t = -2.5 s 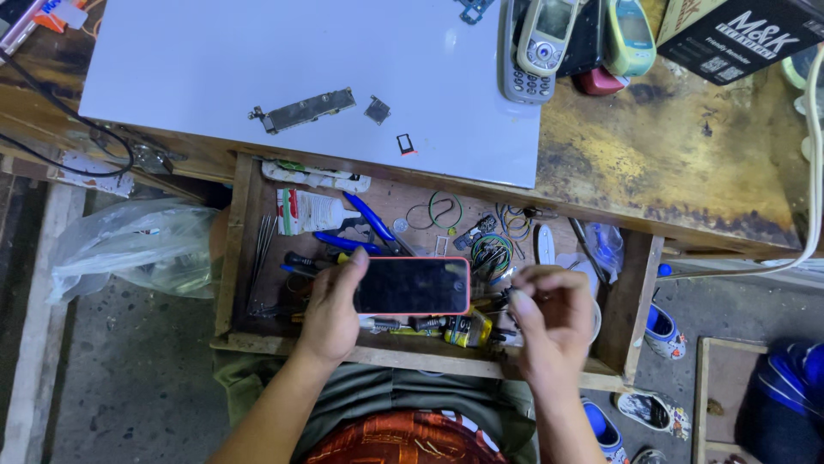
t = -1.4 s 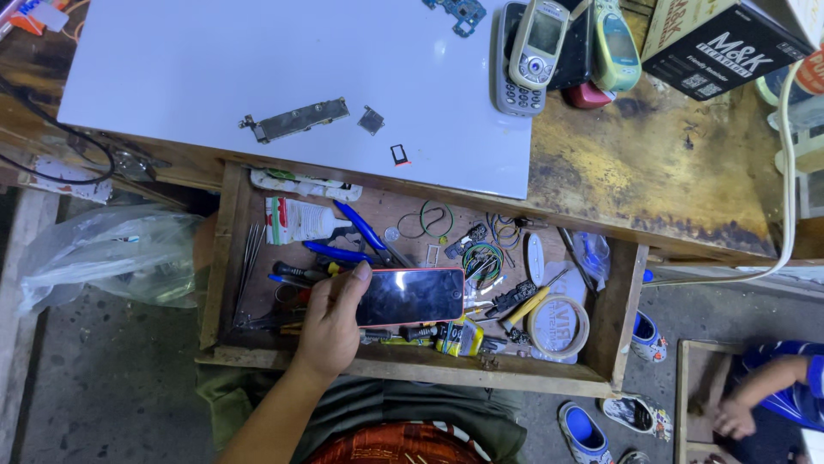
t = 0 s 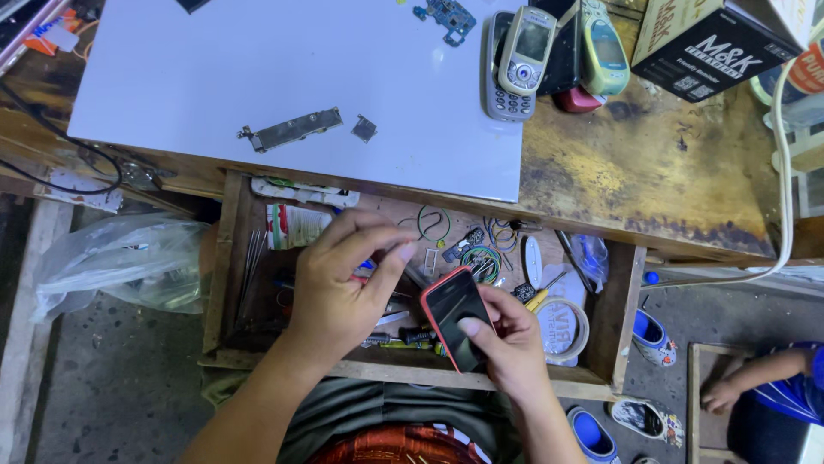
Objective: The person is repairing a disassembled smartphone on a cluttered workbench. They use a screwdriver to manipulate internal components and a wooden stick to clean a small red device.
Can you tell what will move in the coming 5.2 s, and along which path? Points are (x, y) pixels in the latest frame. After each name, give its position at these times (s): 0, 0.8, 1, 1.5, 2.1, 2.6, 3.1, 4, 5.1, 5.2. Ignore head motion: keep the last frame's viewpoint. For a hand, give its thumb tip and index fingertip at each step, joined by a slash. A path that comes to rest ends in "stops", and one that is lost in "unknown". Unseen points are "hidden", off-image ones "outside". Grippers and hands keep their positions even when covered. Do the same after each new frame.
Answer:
coral pink iPhone: (460, 318) (445, 341) (448, 345) (447, 346) (447, 346) (446, 346) (437, 343) (448, 350) (438, 338) (437, 343)
small SIM card tray: (420, 238) (427, 324) hidden hidden hidden hidden hidden hidden hidden hidden
left hand: (408, 248)/(407, 232) (427, 333)/(422, 313) (430, 343)/(434, 330) (428, 350)/(435, 338) (423, 351)/(428, 341) (424, 348)/(428, 336) (427, 334)/(434, 320) (428, 355)/(432, 341) (394, 342)/(394, 326) (397, 342)/(387, 341)
right hand: (466, 321)/(466, 287) (433, 354)/(439, 332) (433, 356)/(438, 335) (429, 358)/(433, 335) (429, 361)/(429, 339) (425, 360)/(429, 341) (427, 360)/(428, 340) (429, 362)/(435, 344) (435, 351)/(439, 324) (440, 348)/(441, 326)

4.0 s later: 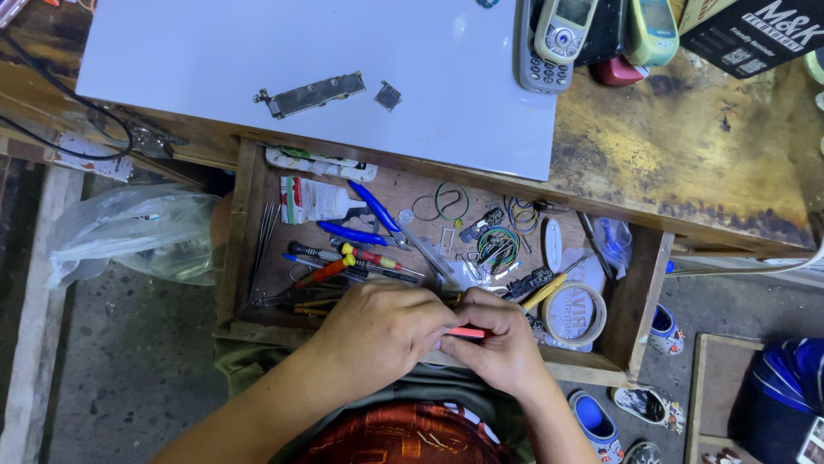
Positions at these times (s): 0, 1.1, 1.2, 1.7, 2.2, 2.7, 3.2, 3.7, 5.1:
coral pink iPhone: (462, 333) (451, 321) (450, 326) (456, 335) (457, 343) (469, 312) (447, 303) (439, 294) (474, 308)
left hand: (443, 338)/(448, 323) (407, 323)/(408, 307) (410, 323)/(400, 322) (427, 311)/(404, 328) (428, 310)/(399, 331) (431, 316)/(425, 330) (408, 291)/(421, 303) (405, 295)/(421, 292) (431, 330)/(440, 282)
right hand: (441, 344)/(447, 326) (448, 333)/(452, 307) (452, 331)/(454, 309) (462, 322)/(457, 306) (460, 329)/(453, 315) (477, 303)/(472, 287) (483, 307)/(469, 292) (474, 309)/(472, 329) (496, 328)/(468, 269)

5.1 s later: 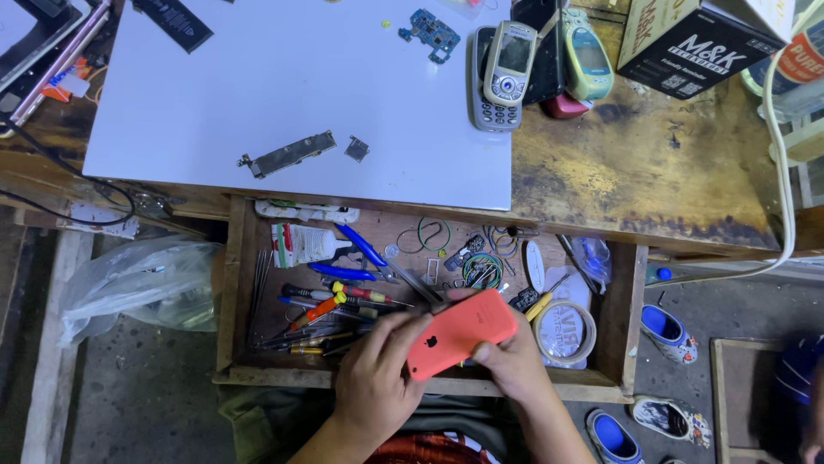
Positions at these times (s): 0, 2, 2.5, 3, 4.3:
long narrow logic board: (291, 153) (291, 153) (298, 156) (417, 312) (379, 308)
left hand: (422, 358)/(424, 312) outside (268, 182)/(252, 159) (391, 304)/(391, 307) (387, 295)/(387, 288)
right hand: (479, 352)/(454, 296) (429, 372)/(435, 356) (429, 355)/(442, 336) (437, 330)/(444, 286) (429, 398)/(452, 350)

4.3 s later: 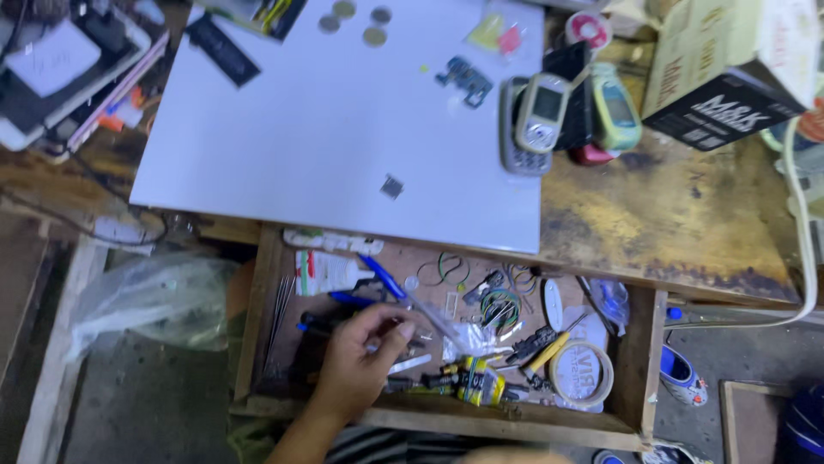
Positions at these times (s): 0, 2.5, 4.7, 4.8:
right hand: (459, 437)/(485, 391) (442, 311)/(454, 312) (438, 298)/(449, 301) (434, 297)/(446, 301)

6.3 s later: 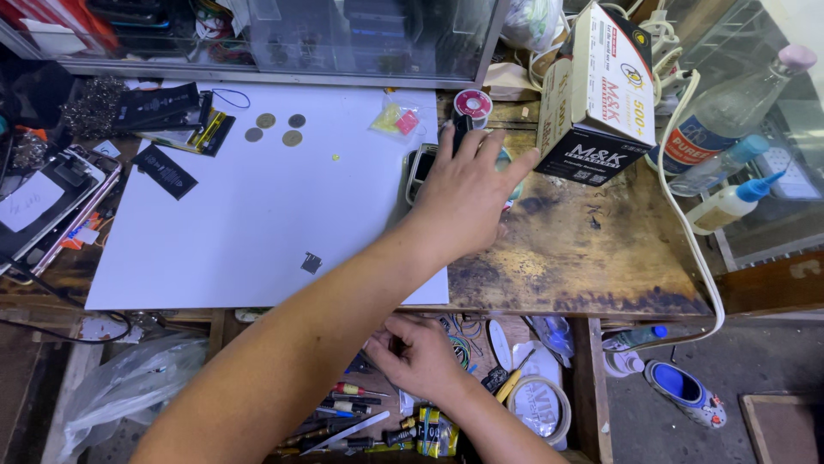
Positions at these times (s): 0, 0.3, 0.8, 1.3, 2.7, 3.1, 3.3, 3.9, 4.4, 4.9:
pale green and blue phone: (511, 184) (518, 164) (507, 177) (496, 190) stops
red and white keypad phone: (512, 204) (528, 205) (562, 205) (387, 354) (367, 358) (374, 365) (377, 365) (380, 370) (395, 375) (392, 392)
left hand: (501, 216)/(534, 157) (511, 212)/(523, 196) (548, 230)/(567, 179) (353, 300)/(404, 291) (334, 360)/(328, 323) (328, 358)/(343, 340) (329, 359)/(342, 341) (346, 384)/(333, 351) (388, 410)/(366, 373) (375, 401)/(373, 353)
right hand: (369, 345)/(371, 335) (369, 345)/(374, 341) (367, 347)/(379, 344) (384, 350)/(381, 345) (388, 343)/(371, 341) (401, 319)/(360, 354) (402, 318)/(361, 355) (406, 347)/(389, 336) (404, 376)/(405, 347) (402, 386)/(396, 361)

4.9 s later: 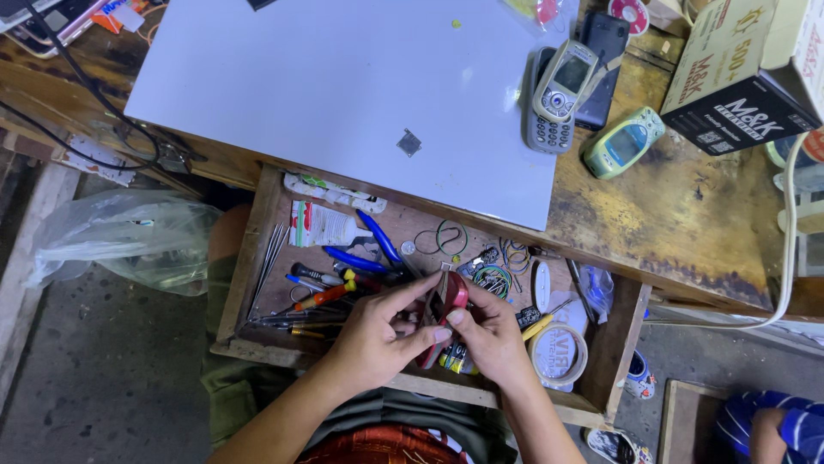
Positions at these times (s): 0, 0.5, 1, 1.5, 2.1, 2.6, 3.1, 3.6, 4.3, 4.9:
red and white keypad phone: (442, 316) (466, 312) (467, 299) (468, 295) (463, 289) (472, 289) (486, 288) (502, 286) (487, 286) (476, 287)
flat metal tweezers: (401, 324) (401, 324) (401, 324) (401, 324) (401, 324) (401, 324) (401, 324) (394, 316) (385, 306) (377, 291)
left hand: (434, 321)/(438, 273) (423, 303)/(425, 292) (457, 348)/(452, 304) (443, 345)/(453, 303) (440, 340)/(452, 291) (419, 318)/(426, 277) (377, 312)/(362, 310) (399, 318)/(403, 297) (424, 308)/(428, 299) (425, 295)/(425, 288)
right hand: (457, 313)/(443, 286) (496, 281)/(467, 271) (487, 281)/(481, 257) (461, 299)/(488, 241) (458, 297)/(489, 240) (467, 297)/(495, 243) (485, 291)/(490, 254) (506, 288)/(515, 242) (500, 283)/(494, 266) (515, 270)/(496, 264)

